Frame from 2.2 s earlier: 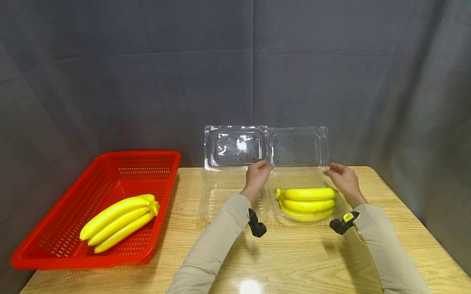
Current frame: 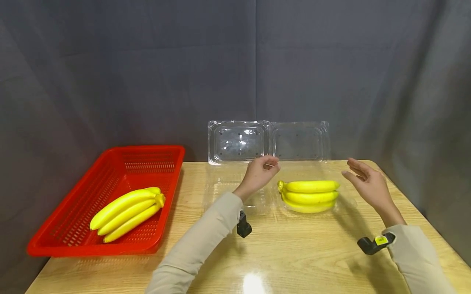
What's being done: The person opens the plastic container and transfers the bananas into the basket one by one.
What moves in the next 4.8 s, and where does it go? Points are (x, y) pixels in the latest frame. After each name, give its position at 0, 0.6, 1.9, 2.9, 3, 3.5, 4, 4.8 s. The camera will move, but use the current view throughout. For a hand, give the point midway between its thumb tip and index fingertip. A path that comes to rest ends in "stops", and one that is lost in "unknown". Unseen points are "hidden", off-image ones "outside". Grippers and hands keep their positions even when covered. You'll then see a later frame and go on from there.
bunch of three yellow bananas: (309, 196) (309, 196) (310, 196) (310, 196) (310, 196) (310, 196) (312, 189) (316, 185)
left hand: (278, 163) (279, 176) (297, 183) (301, 185) (301, 186) (301, 186) (301, 180) (303, 175)
right hand: (341, 164) (342, 175) (336, 186) unknown

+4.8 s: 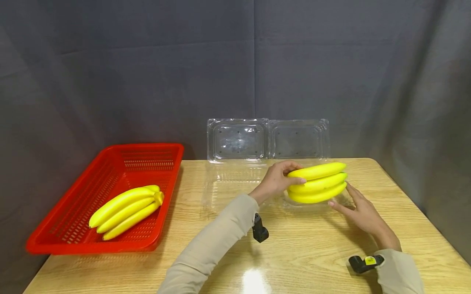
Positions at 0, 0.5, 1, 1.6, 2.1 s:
bunch of three yellow bananas: (315, 183) (310, 179) (310, 179) (302, 179) (293, 183)
left hand: (302, 174) (296, 169) (295, 169) (285, 170) (276, 173)

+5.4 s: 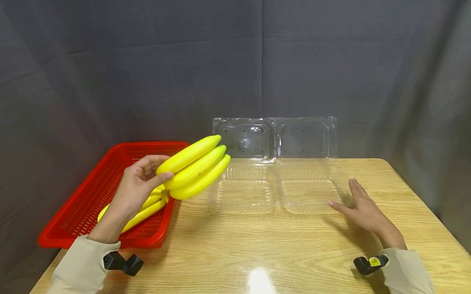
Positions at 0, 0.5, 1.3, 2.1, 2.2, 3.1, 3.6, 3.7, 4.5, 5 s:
bunch of three yellow bananas: (194, 168) (179, 166) (153, 161) (140, 159) (139, 159) (135, 161) (138, 164) (138, 165) (140, 167) (145, 172)
left hand: (177, 166) (164, 165) (142, 159) (132, 159) (132, 158) (128, 159) (134, 160) (134, 161) (137, 165) (143, 171)

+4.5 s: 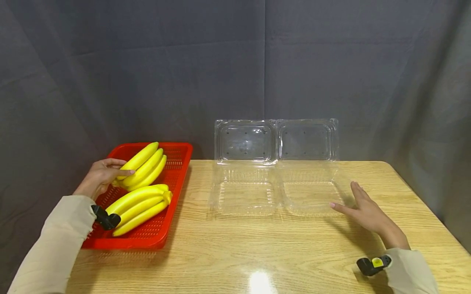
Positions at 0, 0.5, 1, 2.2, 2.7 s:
bunch of three yellow bananas: (141, 167) (146, 173) (148, 177) stops
left hand: (138, 165) (144, 172) (144, 176) (146, 179) (143, 176)

